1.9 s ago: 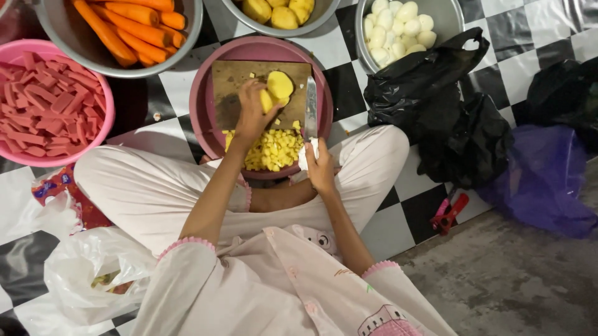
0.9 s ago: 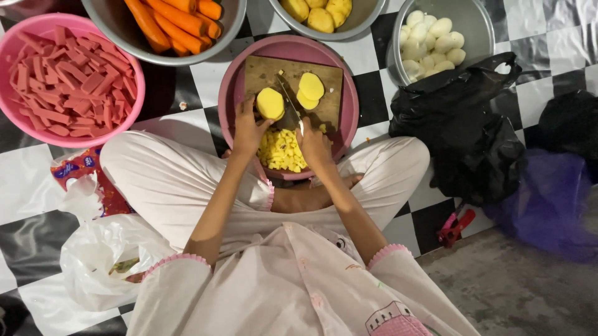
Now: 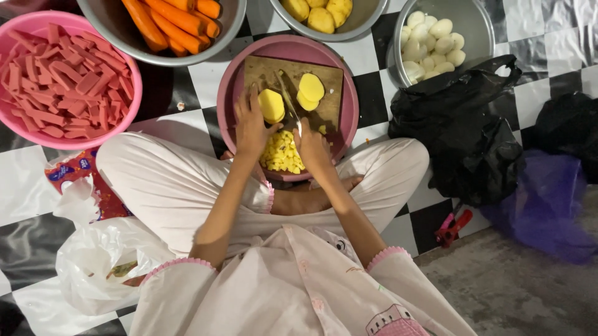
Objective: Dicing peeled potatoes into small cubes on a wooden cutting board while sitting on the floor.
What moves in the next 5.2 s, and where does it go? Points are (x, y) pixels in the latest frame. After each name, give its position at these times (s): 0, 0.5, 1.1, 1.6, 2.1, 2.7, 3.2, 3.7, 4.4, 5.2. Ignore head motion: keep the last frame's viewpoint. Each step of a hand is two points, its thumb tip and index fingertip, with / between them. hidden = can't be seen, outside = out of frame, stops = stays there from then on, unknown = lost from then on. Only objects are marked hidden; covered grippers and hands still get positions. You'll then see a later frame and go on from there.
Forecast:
white-handled kitchen knife: (294, 112) (287, 114) (286, 118) (283, 112) (286, 118) (284, 116) (283, 121) (283, 113) (276, 119) (273, 118)
left hand: (283, 126)/(254, 85) (279, 123)/(261, 91) (280, 124)/(260, 95) (277, 125)/(261, 97) (277, 122)/(262, 96) (276, 121)/(260, 94) (276, 122)/(261, 96) (274, 121)/(257, 97) (268, 111)/(260, 104) (266, 111)/(259, 105)
right hand: (294, 131)/(300, 122) (290, 135)/(296, 128) (287, 136)/(296, 125) (286, 134)/(292, 127) (287, 137)/(295, 131) (285, 134)/(293, 126) (283, 137)/(292, 129) (281, 134)/(293, 125) (277, 137)/(287, 128) (272, 138)/(282, 130)

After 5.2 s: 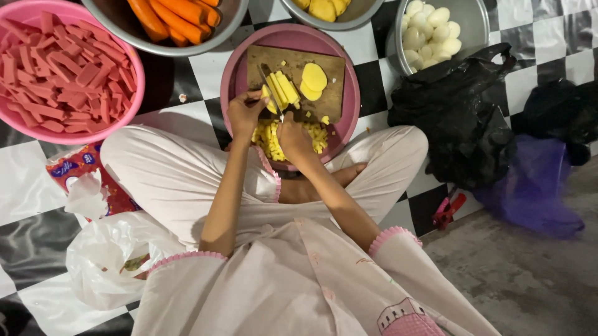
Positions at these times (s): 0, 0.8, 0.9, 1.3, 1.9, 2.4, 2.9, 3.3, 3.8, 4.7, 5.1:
white-handled kitchen knife: (278, 105) (284, 108) (290, 109) (342, 102) (333, 112) (338, 116) (331, 117) (330, 119) (329, 118) (324, 107) (310, 107)
thick stack of peeled potato slices: (279, 91) (279, 91) (279, 91) (277, 80) (279, 79) (281, 85) (285, 81) (290, 82) (289, 85) (282, 93) (282, 92)
left hand: (269, 99)/(262, 93) (268, 97)/(260, 90) (267, 97)/(260, 90) (299, 79)/(267, 69) (295, 83)/(285, 72) (285, 104)/(291, 86) (291, 100)/(277, 72) (298, 96)/(289, 63) (300, 96)/(284, 73) (286, 112)/(274, 76) (281, 111)/(274, 74)
right hand: (278, 125)/(286, 118) (285, 126)/(291, 114) (291, 125)/(297, 115) (338, 123)/(346, 115) (330, 131)/(337, 122) (335, 139)/(341, 129) (329, 140)/(334, 130) (328, 140)/(332, 132) (326, 141)/(332, 129) (320, 125)/(327, 116) (310, 128)/(318, 116)

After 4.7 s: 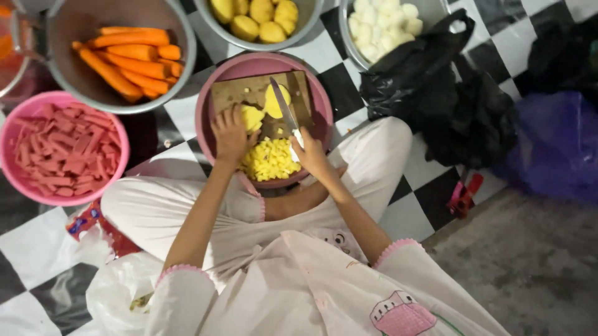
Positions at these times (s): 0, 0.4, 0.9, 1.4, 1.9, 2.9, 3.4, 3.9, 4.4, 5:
white-handled kitchen knife: (291, 121) (279, 125) (272, 126) (269, 128) (269, 127) (263, 128) (260, 131) stops
left hand: (259, 135)/(237, 105) (254, 135)/(236, 104) (260, 134)/(235, 106) (258, 117)/(237, 105) (251, 121)/(240, 110) (247, 116)/(241, 116) (246, 117)/(240, 118) (247, 122)/(241, 124) (245, 120)/(233, 113) (247, 124)/(241, 123)
right hand: (290, 139)/(298, 129) (283, 144)/(290, 132) (275, 146)/(282, 138) (272, 146)/(279, 135) (276, 146)/(280, 139) (268, 145)/(273, 137) (265, 146)/(270, 142) (265, 150)/(271, 142) (268, 152)/(277, 140) (270, 153)/(275, 147)

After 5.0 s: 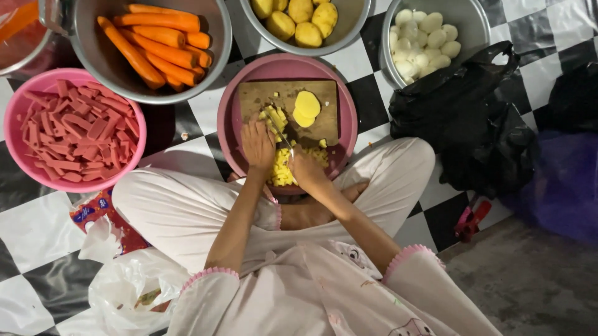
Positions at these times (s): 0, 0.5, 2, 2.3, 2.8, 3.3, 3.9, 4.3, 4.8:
white-handled kitchen knife: (283, 139) (285, 144) (280, 143) (278, 144) (276, 148) (277, 148) (271, 145) (271, 143) (275, 149)
left hand: (269, 129)/(264, 127) (264, 131)/(256, 123) (266, 129)/(262, 125) (265, 129)/(262, 126) (256, 133)/(251, 127) (262, 132)/(259, 131) (256, 145)/(248, 134) stops
right hand: (289, 160)/(294, 154) (288, 160)/(295, 149) (284, 163)/(291, 162) (280, 159)/(288, 151) (275, 167)/(283, 156) (279, 162)/(286, 156) (271, 164)/(281, 152) (271, 162)/(279, 151) (271, 159)/(282, 158)

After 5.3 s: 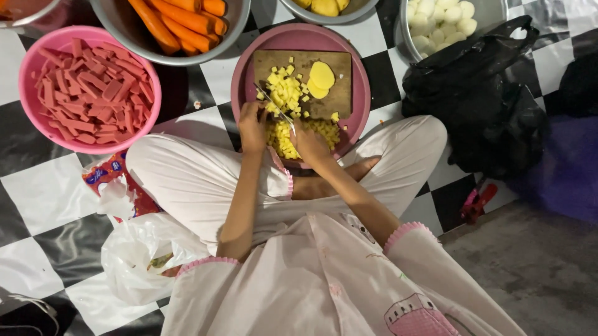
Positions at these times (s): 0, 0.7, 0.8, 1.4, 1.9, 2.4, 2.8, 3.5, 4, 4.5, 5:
white-handled kitchen knife: (284, 115) (284, 113) (284, 115) (291, 126) (290, 129) (296, 126) (339, 115) (343, 109) (335, 115) stops
thick stack of peeled potato slices: (283, 91) (284, 90) (283, 89) (285, 89) (285, 89) (285, 89) (292, 94) (290, 126) hidden hidden hidden
left hand: (268, 107)/(265, 103) (269, 108)/(265, 104) (268, 107)/(265, 103) (268, 106)/(264, 102) (269, 104)/(261, 103) (267, 103)/(263, 101) (305, 75)/(299, 61) (287, 134)/(291, 124) (307, 147)/(307, 134) (295, 138)/(289, 133) (294, 139)/(288, 132)
right hand: (288, 134)/(293, 125) (291, 129)/(294, 122) (288, 130)/(292, 123) (295, 145)/(301, 137) (293, 145)/(299, 143) (301, 142)/(305, 135) (335, 131)/(343, 121) (341, 127)/(347, 119) (333, 132)/(336, 124) stops

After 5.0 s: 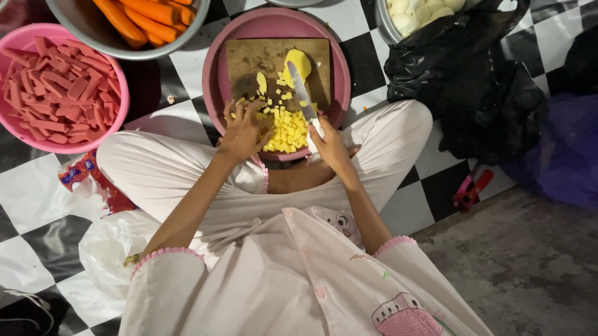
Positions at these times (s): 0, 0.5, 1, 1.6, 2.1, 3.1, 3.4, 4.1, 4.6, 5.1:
white-handled kitchen knife: (307, 108) (307, 108) (308, 109) (306, 107) (302, 109) (299, 121) (302, 117) (290, 139) (297, 140) (310, 127)
small stack of round potato slices: (296, 68) (296, 68) (296, 68) (296, 68) (296, 68) (296, 68) (296, 68) (296, 68) (297, 69) (270, 38)
left hand: (271, 134)/(264, 127) (272, 133)/(270, 127) (278, 127)/(270, 122) (214, 89)/(204, 81) (202, 91)/(205, 92) (280, 135)/(267, 110) (269, 126)/(263, 105) (313, 150)/(311, 134) (295, 84)/(298, 61) (279, 50)/(271, 28)
right hand: (304, 126)/(309, 120) (303, 126)/(311, 118) (303, 127)/(312, 118) (304, 126)/(312, 119) (302, 128)/(313, 119) (306, 139)/(314, 124) (320, 139)/(325, 120) (312, 151)/(315, 139) (315, 143)/(318, 140) (310, 136)/(321, 119)

